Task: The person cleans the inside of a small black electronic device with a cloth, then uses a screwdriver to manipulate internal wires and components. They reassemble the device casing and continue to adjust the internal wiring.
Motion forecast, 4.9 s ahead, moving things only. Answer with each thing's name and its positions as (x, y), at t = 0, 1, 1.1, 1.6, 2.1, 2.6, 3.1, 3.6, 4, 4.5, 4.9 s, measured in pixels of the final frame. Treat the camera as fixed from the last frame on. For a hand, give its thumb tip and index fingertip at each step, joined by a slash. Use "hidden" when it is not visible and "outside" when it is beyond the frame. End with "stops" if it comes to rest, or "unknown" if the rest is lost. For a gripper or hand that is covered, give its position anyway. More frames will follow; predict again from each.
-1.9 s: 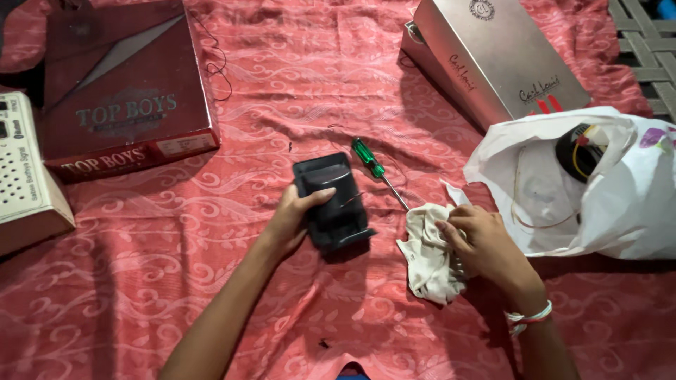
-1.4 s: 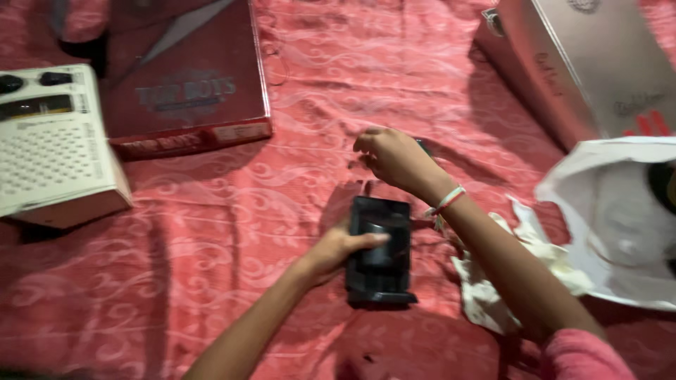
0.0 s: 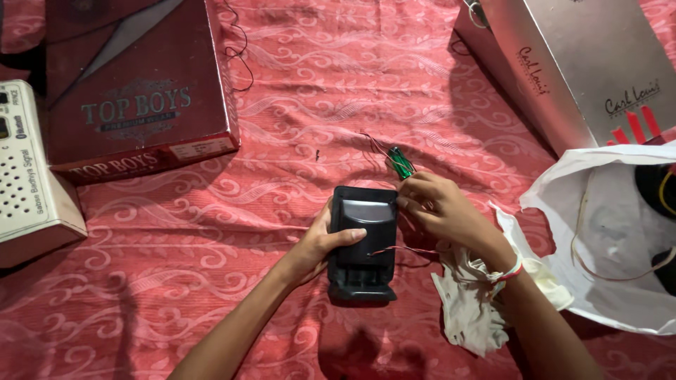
green-handled screwdriver: (408, 173) (408, 173) (408, 173) (408, 173) (408, 173) (408, 173) (409, 178) (426, 169) (559, 187) (465, 219) (460, 218)
right hand: (401, 205)/(400, 199) (403, 213)/(403, 207) (404, 213)/(403, 206) (400, 210)/(405, 207) (397, 205)/(399, 198) (397, 204)/(399, 198) (413, 192)/(413, 190) (416, 171)/(432, 167) (553, 186)/(574, 167) (458, 227)/(530, 217) (454, 229)/(521, 223)

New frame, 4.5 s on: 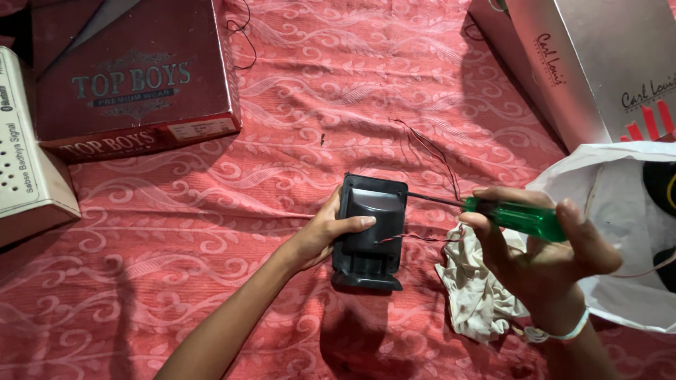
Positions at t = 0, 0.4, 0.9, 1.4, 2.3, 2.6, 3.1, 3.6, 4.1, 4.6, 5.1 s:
green-handled screwdriver: (472, 206) (465, 204) (460, 205) (467, 199) (463, 192) (452, 188) (443, 193) (433, 195) (436, 184) (429, 196) (437, 188)
left hand: (371, 221)/(370, 189) (370, 221)/(371, 186) (371, 220)/(370, 187) (370, 222)/(369, 185) (374, 222)/(374, 189) (368, 242)/(365, 189) (361, 260)/(366, 200) stops
right hand: (468, 213)/(551, 204) (464, 215)/(539, 210) (459, 214)/(532, 208) (495, 211)/(560, 189) (482, 193)/(534, 173) (465, 194)/(510, 174) (446, 196)/(494, 175) (438, 205)/(477, 178) (438, 191)/(470, 169) (437, 196)/(456, 188) (431, 188)/(480, 160)

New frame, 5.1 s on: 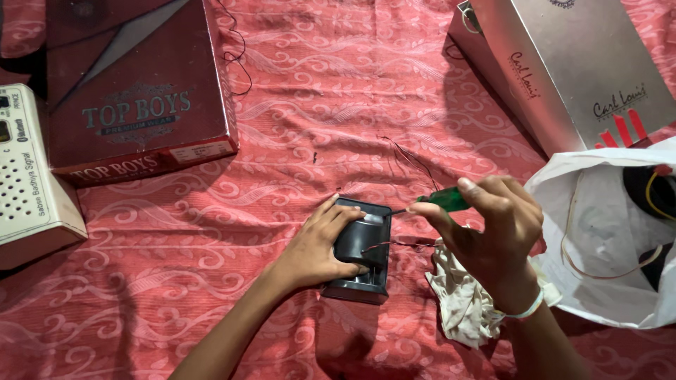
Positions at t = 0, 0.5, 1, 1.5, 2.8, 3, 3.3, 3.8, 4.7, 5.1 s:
green-handled screwdriver: (425, 203) (423, 201) (417, 207) (418, 201) (425, 204) (425, 199) (428, 205) (436, 212) (425, 212) (417, 211)
right hand: (421, 203)/(463, 176) (428, 201)/(455, 182) (425, 211)/(445, 187) (428, 202)/(446, 179) (422, 201)/(458, 175) (440, 197)/(463, 171) (424, 204)/(462, 179) (415, 213)/(457, 194) (432, 208)/(459, 189) (424, 215)/(440, 196)

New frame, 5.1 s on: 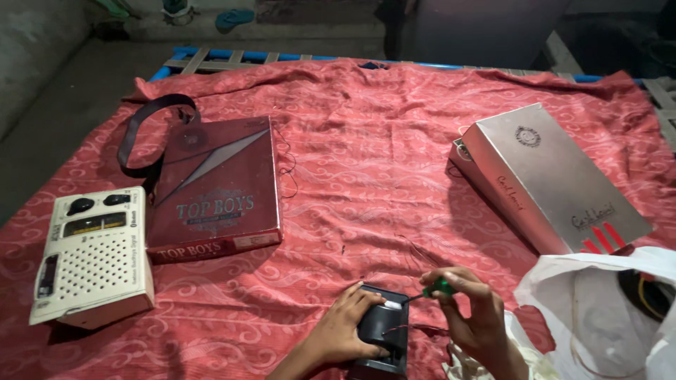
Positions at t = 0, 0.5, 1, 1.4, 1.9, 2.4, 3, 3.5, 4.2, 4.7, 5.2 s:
black plastic electronic device: (380, 331) (381, 336) (381, 334) (383, 331) (385, 334) (385, 332) (384, 332) (386, 327) (384, 332) (397, 335) (409, 343)
green-handled screwdriver: (430, 290) (431, 295) (434, 289) (437, 288) (433, 298) (436, 296) (435, 294) (437, 295) (436, 291) (453, 310) (440, 323)
left hand: (381, 356)/(381, 303) (382, 357)/(381, 304) (382, 356)/(382, 303) (383, 360)/(383, 306) (383, 362)/(382, 308) (386, 361)/(384, 309) (384, 363)/(384, 310) (385, 357)/(383, 309) (388, 362)/(385, 313) (405, 355)/(381, 306) (415, 337)/(412, 315)
right hand: (436, 296)/(447, 277) (449, 289)/(453, 271) (449, 283)/(461, 273) (450, 286)/(459, 271) (435, 302)/(451, 282) (434, 298)/(452, 283) (439, 294)/(449, 277) (452, 298)/(458, 278) (437, 276)/(449, 268) (449, 322)/(462, 302) (467, 331)/(453, 319)

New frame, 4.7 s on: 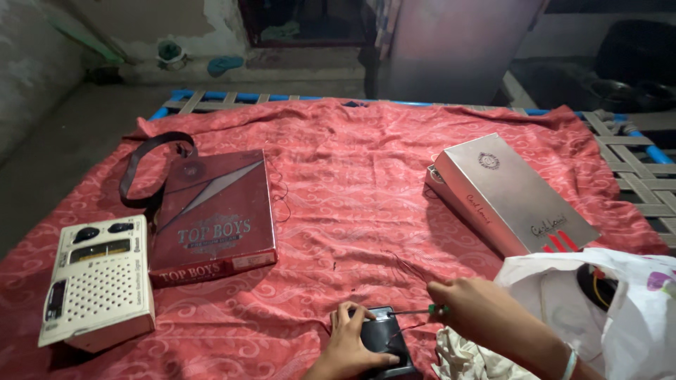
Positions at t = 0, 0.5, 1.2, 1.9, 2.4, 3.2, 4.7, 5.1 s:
black plastic electronic device: (384, 342) (396, 347) (381, 317) (364, 284) (380, 290) (391, 294) (399, 299) (402, 300)
green-handled screwdriver: (433, 309) (423, 324) (424, 302) (411, 280) (446, 286) (451, 298) (477, 309) (483, 308)
left hand: (393, 360)/(369, 316) (401, 340)/(398, 322) (365, 295)/(370, 297) (358, 278)/(345, 254) (385, 269)/(390, 256) (393, 271)/(392, 251) (400, 279)/(391, 269) (399, 281)/(393, 265)
right hand: (430, 321)/(440, 302) (447, 330)/(434, 320) (426, 315)/(422, 304) (408, 306)/(393, 277) (471, 312)/(449, 278) (468, 330)/(454, 295) (484, 308)/(467, 307) (485, 307)/(470, 305)

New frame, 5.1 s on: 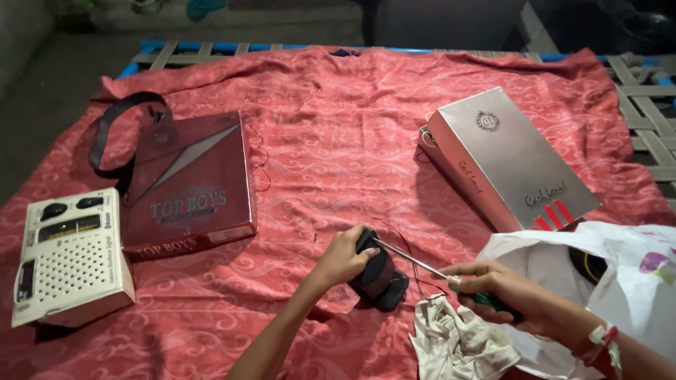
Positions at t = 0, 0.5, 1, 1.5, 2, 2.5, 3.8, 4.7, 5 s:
black plastic electronic device: (378, 271) (379, 275) (382, 274) (383, 273) (370, 273) (367, 281) (371, 281) (370, 279) (368, 275)
green-handled screwdriver: (455, 282) (456, 263) (417, 266) (444, 276) (434, 259) (370, 250) (350, 239) (352, 244) (360, 245)
left hand: (375, 252)/(370, 236) (387, 282)/(374, 235) (385, 276)/(367, 238) (385, 278)/(369, 240) (369, 272)/(351, 234) (363, 290)/(329, 248) (347, 310)/(334, 253) (347, 309)/(331, 264) (349, 307)/(329, 266)
right hand: (457, 281)/(443, 279) (472, 280)/(430, 256) (445, 293)/(416, 260) (436, 270)/(448, 283) (440, 281)/(442, 256) (380, 265)/(378, 254) (362, 236)/(358, 234) (357, 237)/(368, 233) (365, 239)/(383, 241)

